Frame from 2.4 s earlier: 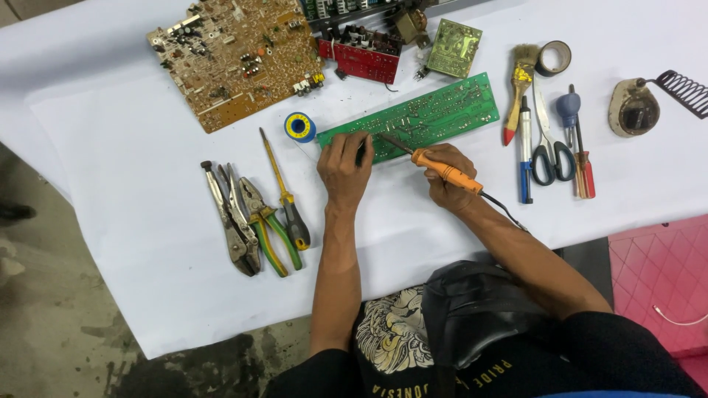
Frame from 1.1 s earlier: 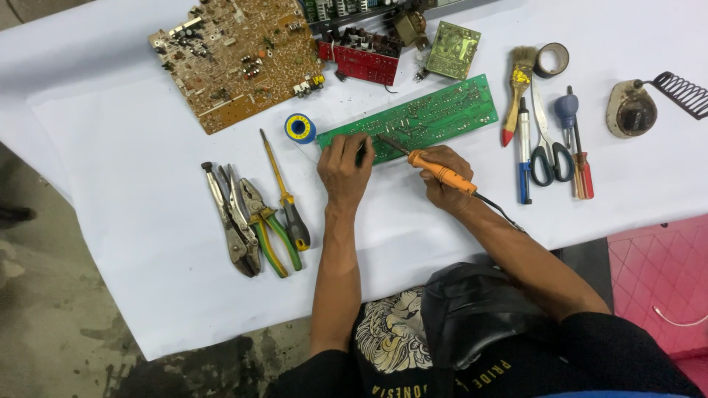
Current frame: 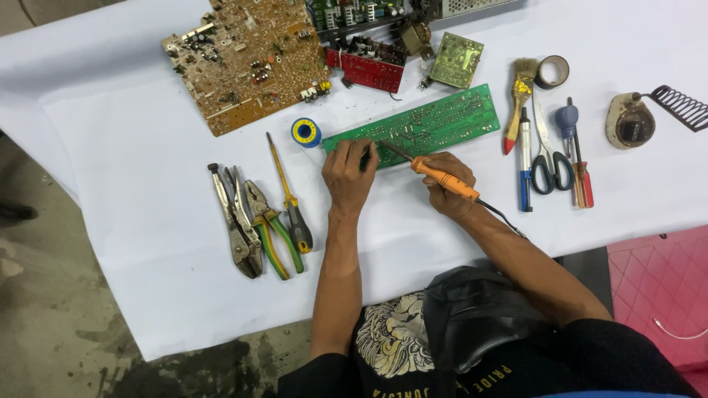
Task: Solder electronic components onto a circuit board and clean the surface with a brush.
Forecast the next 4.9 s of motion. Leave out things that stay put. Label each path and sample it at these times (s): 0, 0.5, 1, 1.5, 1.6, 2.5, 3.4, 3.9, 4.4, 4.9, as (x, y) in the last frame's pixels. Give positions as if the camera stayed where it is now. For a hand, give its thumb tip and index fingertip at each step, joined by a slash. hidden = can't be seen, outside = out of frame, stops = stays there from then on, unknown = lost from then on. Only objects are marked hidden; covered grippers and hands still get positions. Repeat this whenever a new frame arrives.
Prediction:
orange soldering iron: (436, 175) (434, 174) (432, 175) (430, 175) (431, 175) (431, 174) (434, 154) (390, 162) (391, 169) (398, 160)
thin solder wire: (375, 142) (374, 143) (374, 143) (373, 143) (374, 142) (372, 144) (379, 163) (367, 167) stops
left hand: (370, 142)/(370, 142) (369, 143)/(369, 144) (369, 143)/(368, 143) (367, 144)/(368, 144) (366, 143)/(367, 145) (366, 144)/(367, 145) (372, 165)/(373, 163) (363, 167)/(361, 165) stops
right hand: (424, 177)/(425, 164) (422, 175)/(424, 161) (419, 176)/(421, 162) (418, 178)/(420, 165) (418, 177)/(421, 164) (415, 176)/(418, 163) (418, 157)/(415, 152) (368, 173)/(371, 164) (382, 166)/(376, 172) (380, 168)/(378, 165)

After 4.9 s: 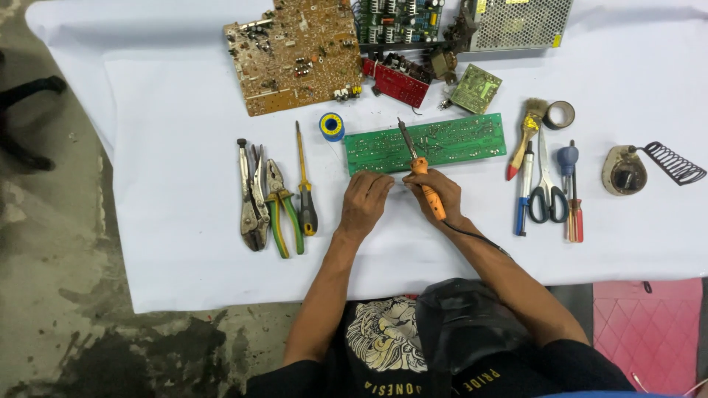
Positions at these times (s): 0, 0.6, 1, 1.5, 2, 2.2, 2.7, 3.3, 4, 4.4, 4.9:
orange soldering iron: (425, 179) (431, 177) (428, 181) (426, 182) (437, 186) (451, 201) (416, 191) (423, 185) (416, 188) (415, 192) (421, 184)
right hand: (407, 183)/(406, 180) (412, 179)/(415, 175) (409, 181)/(412, 179) (412, 183)/(409, 181) (425, 190)/(426, 173) (442, 211)/(438, 192) (401, 188)/(399, 188) (410, 183)/(405, 182) (402, 183)/(402, 187) (402, 184)/(402, 190) (404, 184)/(409, 180)

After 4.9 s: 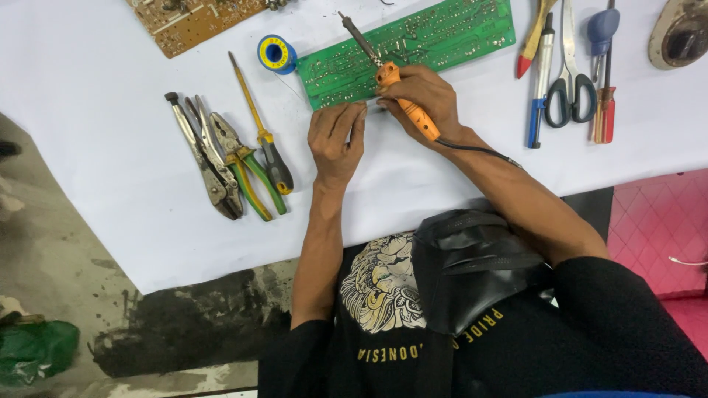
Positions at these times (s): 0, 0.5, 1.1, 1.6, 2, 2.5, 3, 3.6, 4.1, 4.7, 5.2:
orange soldering iron: (402, 96) (419, 91) (448, 117) (445, 124) stops
right hand: (380, 99)/(384, 94) (400, 98)/(399, 85) (441, 130)/(434, 102) (439, 135)/(432, 113) (433, 140)/(427, 115) stops

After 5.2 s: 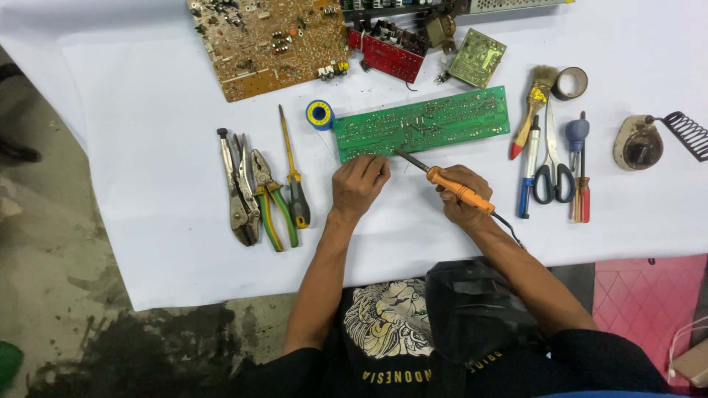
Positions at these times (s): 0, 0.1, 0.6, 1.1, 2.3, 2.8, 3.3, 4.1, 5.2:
orange soldering iron: (450, 185) (448, 186) (449, 187) (451, 185) (450, 184) (450, 185) (449, 184) (450, 185) (411, 157)
right hand: (441, 195)/(440, 174) (439, 196)/(439, 176) (442, 196)/(439, 176) (440, 192)/(440, 173) (441, 190)/(440, 172) (439, 187)/(438, 172) (439, 187)/(438, 172) (440, 185)/(439, 171) (395, 156)/(394, 155)

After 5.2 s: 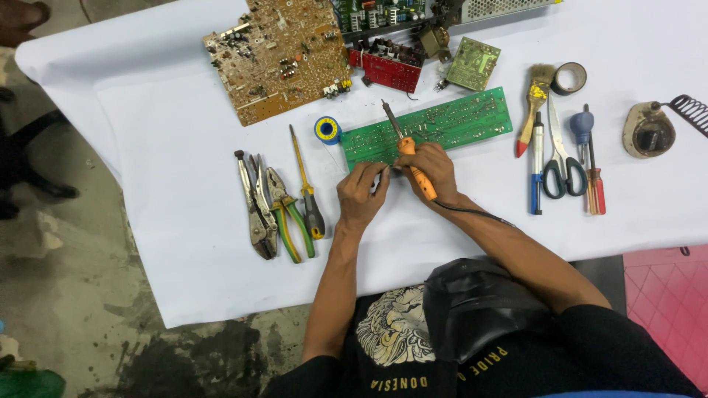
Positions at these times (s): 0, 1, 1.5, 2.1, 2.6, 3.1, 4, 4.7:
orange soldering iron: (414, 164) (427, 185) (426, 186) (424, 186) stops
thin solder wire: (392, 166) (374, 155) (373, 155) (371, 154) (371, 154) (370, 155) (371, 155) (365, 154)
left hand: (386, 167)/(386, 166) (366, 157)/(366, 157) (364, 158)/(366, 158) (363, 158)/(364, 158) stops
right hand: (398, 164)/(398, 163) (415, 189)/(416, 174) (414, 190)/(415, 176) (412, 190)/(413, 176) (411, 191)/(412, 177) stops

